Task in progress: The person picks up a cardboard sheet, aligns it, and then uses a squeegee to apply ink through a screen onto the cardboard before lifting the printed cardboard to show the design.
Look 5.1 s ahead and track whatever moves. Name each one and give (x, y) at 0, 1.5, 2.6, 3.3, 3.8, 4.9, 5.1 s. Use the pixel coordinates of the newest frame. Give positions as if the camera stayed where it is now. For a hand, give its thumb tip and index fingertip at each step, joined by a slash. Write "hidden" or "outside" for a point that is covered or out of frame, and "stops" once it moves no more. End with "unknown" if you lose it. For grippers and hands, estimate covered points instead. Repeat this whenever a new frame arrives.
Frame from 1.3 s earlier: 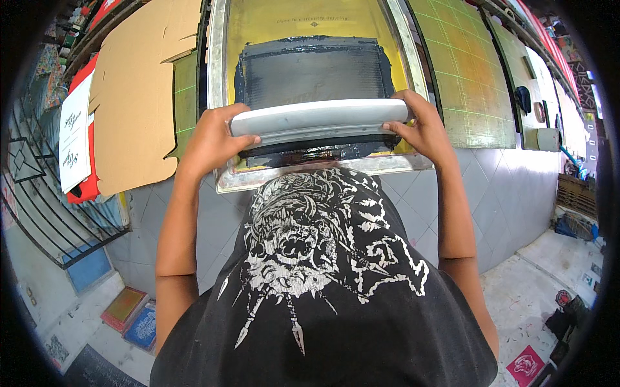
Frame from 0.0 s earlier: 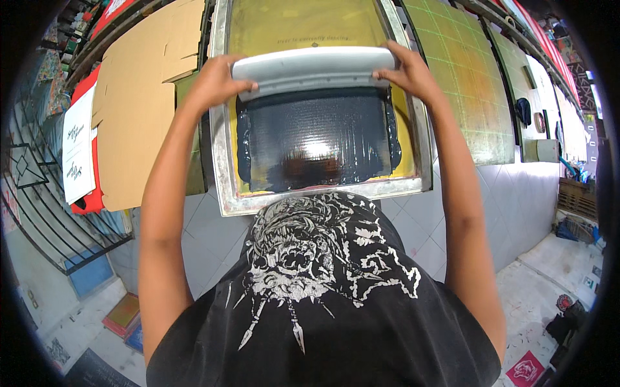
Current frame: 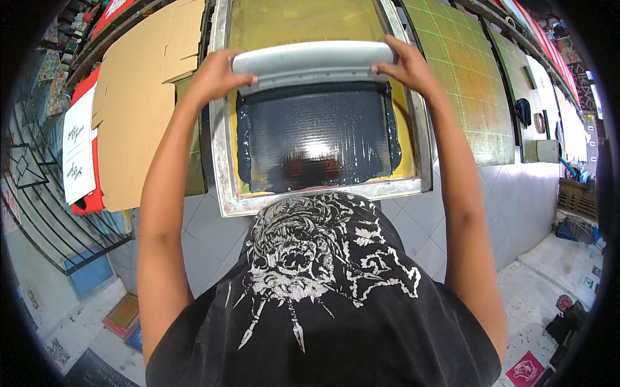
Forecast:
aluminum squeegee: (313, 64) (326, 144) (329, 189) (325, 173) (418, 192) (483, 148) (488, 149)
metal-framed yellow printing screen: (315, 100) (315, 100) (315, 100) (324, 88) (451, 92) (484, 83) (482, 82)
left hand: (252, 82)/(247, 61) (259, 166)/(261, 144) (290, 221)/(273, 190) (209, 160)/(219, 166) (307, 163)/(313, 165) (432, 120)/(418, 125) (436, 119)/(421, 127)
right hand: (376, 70)/(381, 48) (396, 146)/(388, 128) (379, 204)/(388, 176) (439, 142)/(429, 152) (501, 165)/(491, 164) (509, 138)/(505, 133) (514, 133)/(506, 136)

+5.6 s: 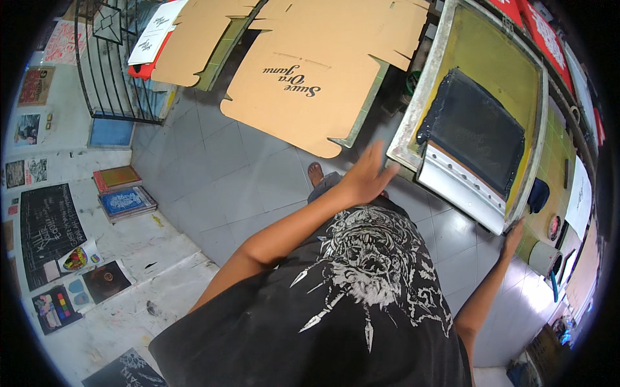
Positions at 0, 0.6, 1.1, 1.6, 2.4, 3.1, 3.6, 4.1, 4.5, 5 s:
metal-framed yellow printing screen: (479, 114) outside stops
die-cut brown cardboard sheet: (315, 53) (315, 53) (315, 53) (312, 50) (308, 35) (279, 50) (302, 58) (321, 100) (303, 154) (275, 193)
left hand: (393, 166)/(382, 142) (217, 185)/(213, 185) (225, 104)/(232, 108) (250, 47)/(260, 52) (238, 74)/(257, 67) (228, 96)/(248, 89) (219, 96)/(223, 102) (263, 65)/(277, 61) (271, 98)/(284, 97) (276, 128)/(286, 135)
right hand: (521, 219)/(513, 218) (367, 250)/(364, 245) (308, 161)/(310, 160) (299, 135)/(314, 131) (360, 191)/(387, 174) (308, 206)/(327, 190) (305, 211)/(336, 200) (310, 250)/(344, 249) (250, 313)/(281, 330) (170, 306)/(199, 337)

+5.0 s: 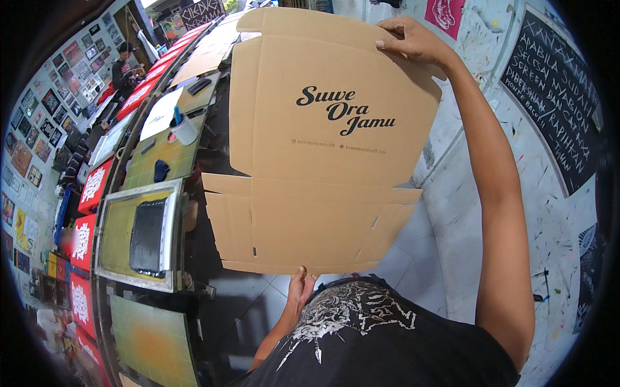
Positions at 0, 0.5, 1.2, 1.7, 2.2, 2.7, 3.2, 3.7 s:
die-cut brown cardboard sheet: (325, 160) (329, 152) (296, 73) (220, 87) (201, 106) stops
left hand: (302, 267)/(302, 258) (301, 257)/(306, 250) (270, 120)/(274, 117) (197, 116)/(197, 117) (174, 140)/(173, 142) (176, 133)/(177, 135) (180, 129)/(180, 131) (179, 126)/(179, 129)
right hand: (378, 47)/(373, 39) (387, 47)/(385, 29) (369, 104)/(365, 104) (265, 86)/(263, 87) (225, 100)/(225, 102) (224, 91)/(225, 94) (225, 93)/(226, 96) (227, 96)/(227, 99)

